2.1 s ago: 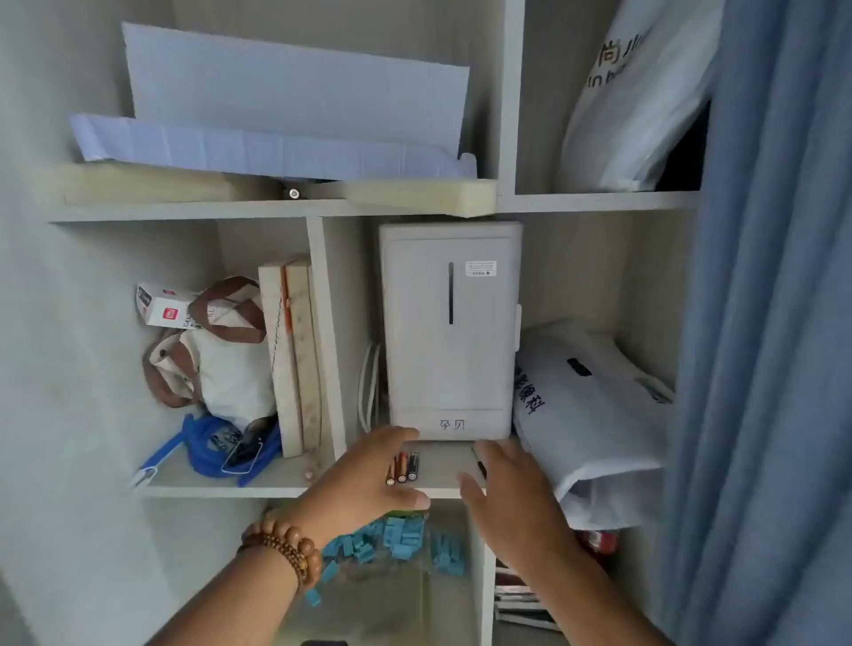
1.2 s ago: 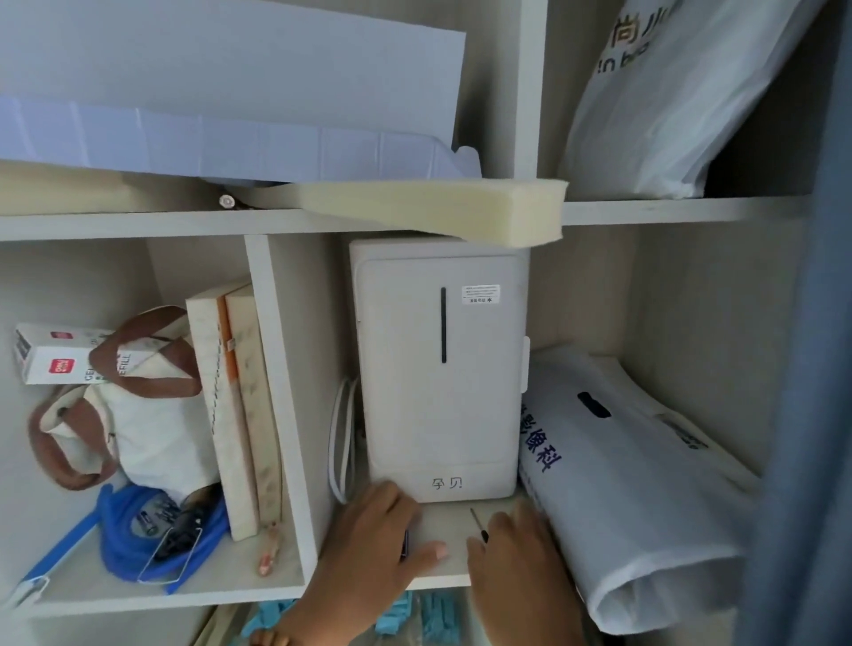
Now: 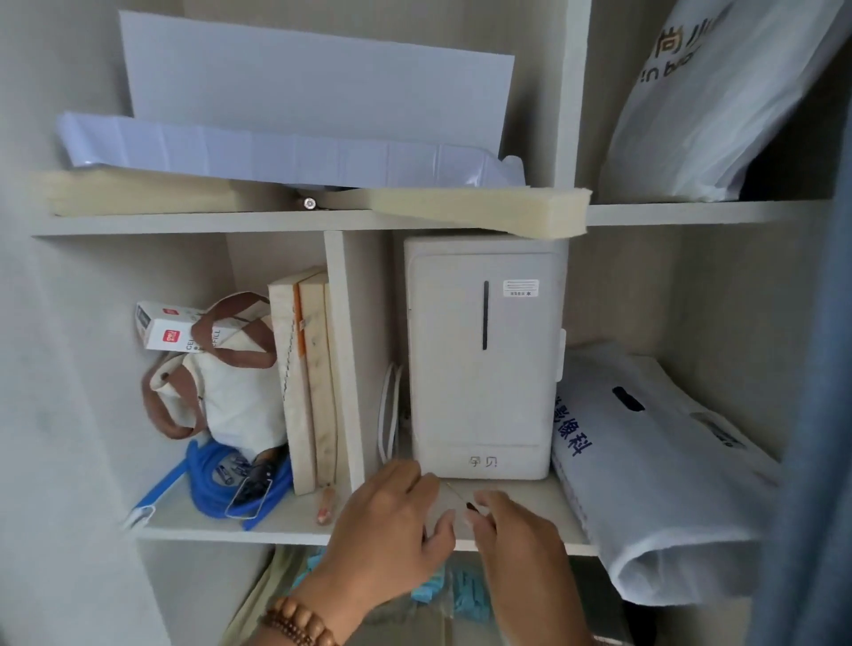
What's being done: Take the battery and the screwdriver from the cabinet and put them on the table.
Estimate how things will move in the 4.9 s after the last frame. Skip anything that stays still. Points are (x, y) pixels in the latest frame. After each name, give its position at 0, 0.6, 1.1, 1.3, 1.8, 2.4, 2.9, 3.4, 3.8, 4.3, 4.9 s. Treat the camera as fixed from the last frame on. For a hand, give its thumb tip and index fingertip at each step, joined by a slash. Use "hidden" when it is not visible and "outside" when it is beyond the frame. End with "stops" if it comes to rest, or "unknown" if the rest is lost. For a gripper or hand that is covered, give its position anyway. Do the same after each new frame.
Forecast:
small black screwdriver: (467, 503) outside outside hidden hidden outside outside outside outside outside outside
left hand: (447, 515)/(426, 515) outside unknown
right hand: (469, 501)/(471, 481) outside unknown

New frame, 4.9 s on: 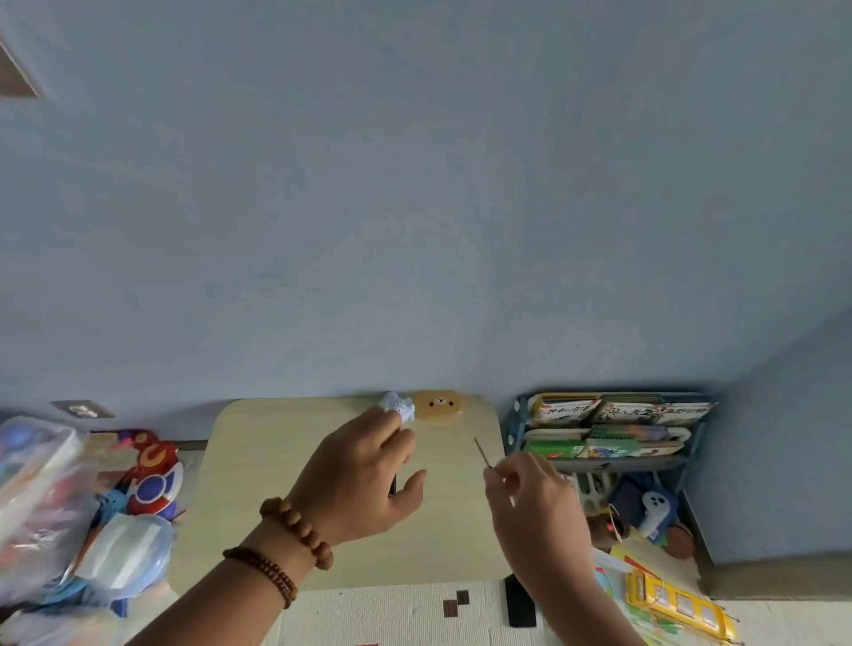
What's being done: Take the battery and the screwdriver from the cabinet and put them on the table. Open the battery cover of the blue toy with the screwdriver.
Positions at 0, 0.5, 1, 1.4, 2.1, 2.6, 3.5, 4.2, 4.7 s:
bunch of three batteries: (394, 485) (399, 526) (394, 520) stops
small black screwdriver: (487, 461) (459, 511) (454, 508) (453, 507) (451, 506) (448, 511) (450, 512) (457, 506) (455, 541)
blue airplane toy: (397, 406) (397, 406) (397, 406) (397, 406) (397, 406) (397, 406) (397, 406) (392, 420) (422, 515)
left hand: (421, 471)/(396, 465) (415, 522)/(402, 517) (416, 522)/(398, 507) (407, 534)/(396, 499) (408, 541)/(399, 508) (408, 555)/(402, 512) (402, 490)/(390, 444) (402, 440)/(394, 415) (426, 496)/(429, 522)
right hand: (489, 473)/(493, 482) (457, 517)/(460, 523) (454, 516)/(457, 519) (452, 509)/(459, 513) (447, 513)/(459, 519) (448, 517)/(460, 522) (444, 516)/(461, 521) (454, 513)/(466, 517) (433, 541)/(452, 500)

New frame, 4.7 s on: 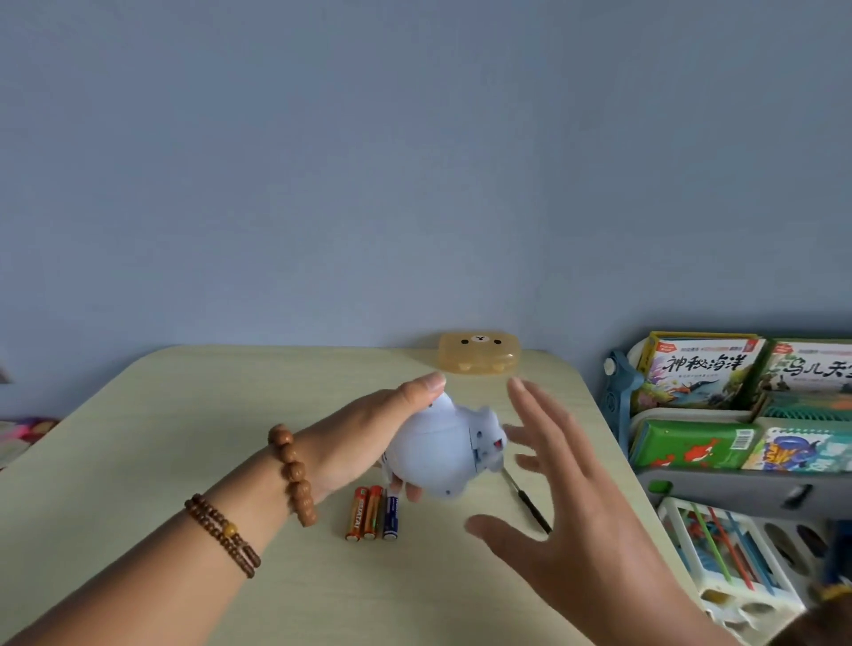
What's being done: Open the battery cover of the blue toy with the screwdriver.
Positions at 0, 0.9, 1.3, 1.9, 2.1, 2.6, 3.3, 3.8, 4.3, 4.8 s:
small black screwdriver: (524, 499) (524, 499) (524, 499) (551, 475) (547, 480) (528, 476) (532, 476) (516, 493) stops
blue airplane toy: (442, 449) (463, 508) stops
blue battery cover: (437, 450) (459, 498) stops
left hand: (449, 367)/(457, 456) (460, 583)/(476, 459) (468, 571)/(481, 459) (470, 574)/(483, 464) stops
right hand: (470, 526)/(511, 384) (473, 545)/(476, 475) (528, 510)/(545, 486) (572, 471)/(558, 476) (569, 475)/(555, 483) (524, 442)/(546, 461) (520, 477)/(533, 467) (515, 471)/(545, 481) (503, 467)/(546, 480) (510, 474)/(547, 494)

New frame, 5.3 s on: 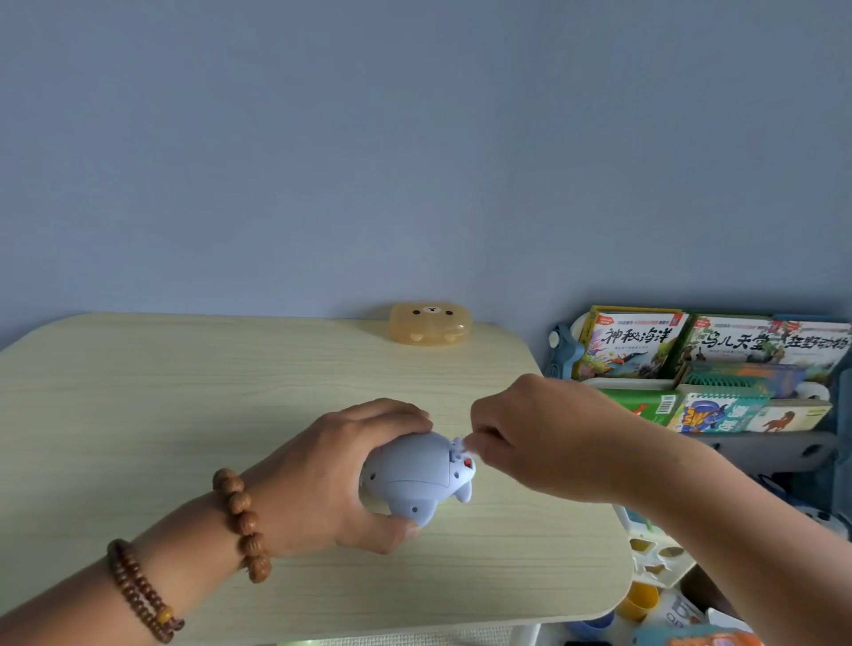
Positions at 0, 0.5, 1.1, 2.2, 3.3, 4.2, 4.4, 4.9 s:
small black screwdriver: (469, 449) (507, 433) hidden hidden hidden hidden hidden hidden
blue airplane toy: (415, 474) (420, 473) (418, 473) (469, 453) (478, 445) (445, 465) (442, 466) (426, 460)
blue battery cover: (414, 461) (417, 459) (417, 459) hidden hidden (424, 448) (420, 444) (285, 398)
left hand: (419, 527)/(440, 428) (418, 528)/(438, 424) (427, 533)/(442, 420) (470, 431)/(443, 413) (475, 427)/(451, 407) (451, 494)/(443, 428) (452, 489)/(458, 419) (313, 426)/(310, 361)
right hand: (466, 425)/(506, 441) (512, 432)/(523, 449) (427, 486)/(444, 413) (427, 491)/(450, 450) (428, 494)/(455, 453) (421, 493)/(446, 445) (417, 497)/(451, 451) (413, 502)/(448, 454)

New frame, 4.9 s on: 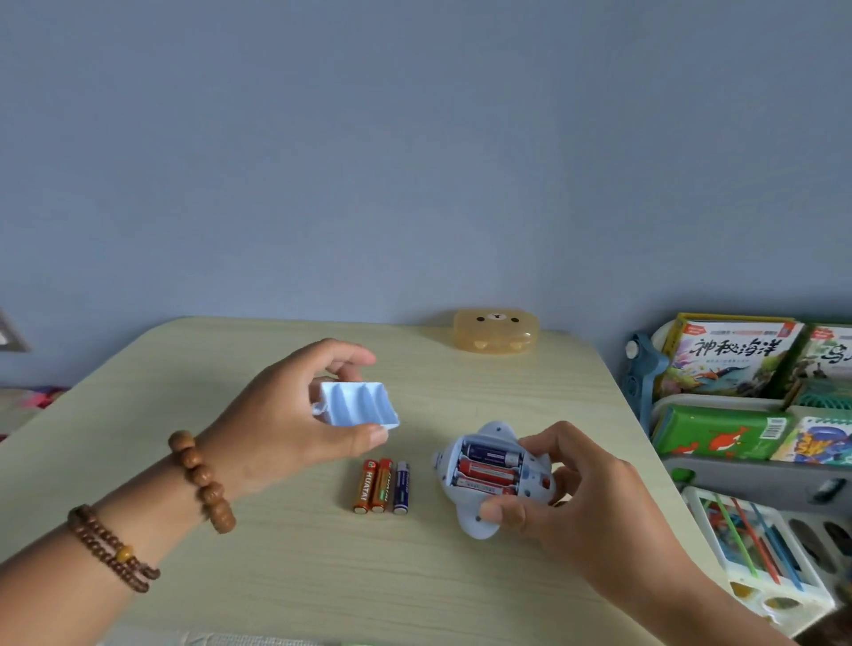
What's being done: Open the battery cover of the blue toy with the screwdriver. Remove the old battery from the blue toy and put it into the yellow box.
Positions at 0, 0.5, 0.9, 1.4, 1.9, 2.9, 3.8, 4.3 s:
blue battery cover: (355, 405) (286, 449) (290, 457) (289, 444) stops
yellow bear-face box: (495, 330) (495, 330) (495, 330) (495, 330) (492, 330) (486, 331) (483, 390) (463, 356)
left hand: (380, 433)/(377, 367) (307, 452)/(279, 427) (323, 467)/(273, 467) (334, 455)/(282, 403) (532, 468)/(532, 408) (539, 537)/(539, 434) (529, 564)/(541, 434) (474, 386)/(454, 331)
right hand: (480, 519)/(516, 471) (477, 527)/(514, 471) (478, 529)/(510, 471) (480, 522)/(515, 467) (497, 515)/(494, 448) (488, 347)/(479, 308) (484, 409)/(471, 372) (472, 368)/(451, 306)

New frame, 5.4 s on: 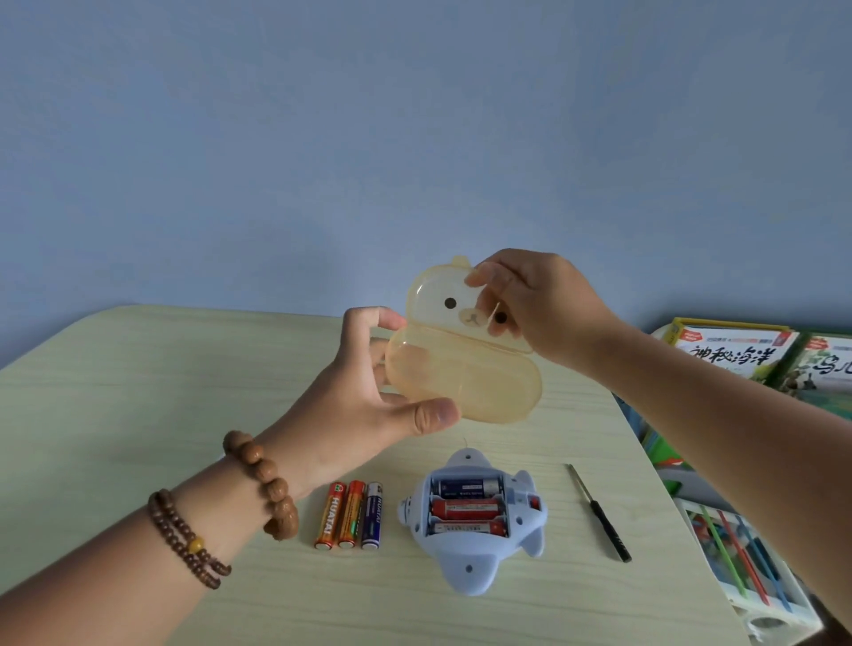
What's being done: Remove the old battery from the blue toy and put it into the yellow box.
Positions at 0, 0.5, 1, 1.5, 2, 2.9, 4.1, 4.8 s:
blue airplane toy: (470, 517) (470, 517) (470, 517) (470, 517) (493, 525) (506, 544) (501, 536) (486, 518)
yellow bear-face box: (465, 360) (471, 391) (469, 407) (480, 405) stops
dark blue battery: (467, 487) (467, 487) (467, 487) (467, 487) (472, 474) hidden (488, 479) (465, 382)
left hand: (463, 411)/(407, 322) (427, 430)/(426, 423) (430, 450)/(434, 433) (458, 463)/(452, 435) (513, 475)/(493, 459) (530, 468)/(513, 459) (494, 485)/(530, 472) (484, 415)/(484, 353)
right hand: (494, 269)/(473, 290) (470, 318)/(457, 336) (458, 344)/(452, 347) (471, 581)/(474, 399) (462, 637)/(461, 470) (467, 645)/(485, 476) (463, 629)/(483, 483) (463, 633)/(489, 465)

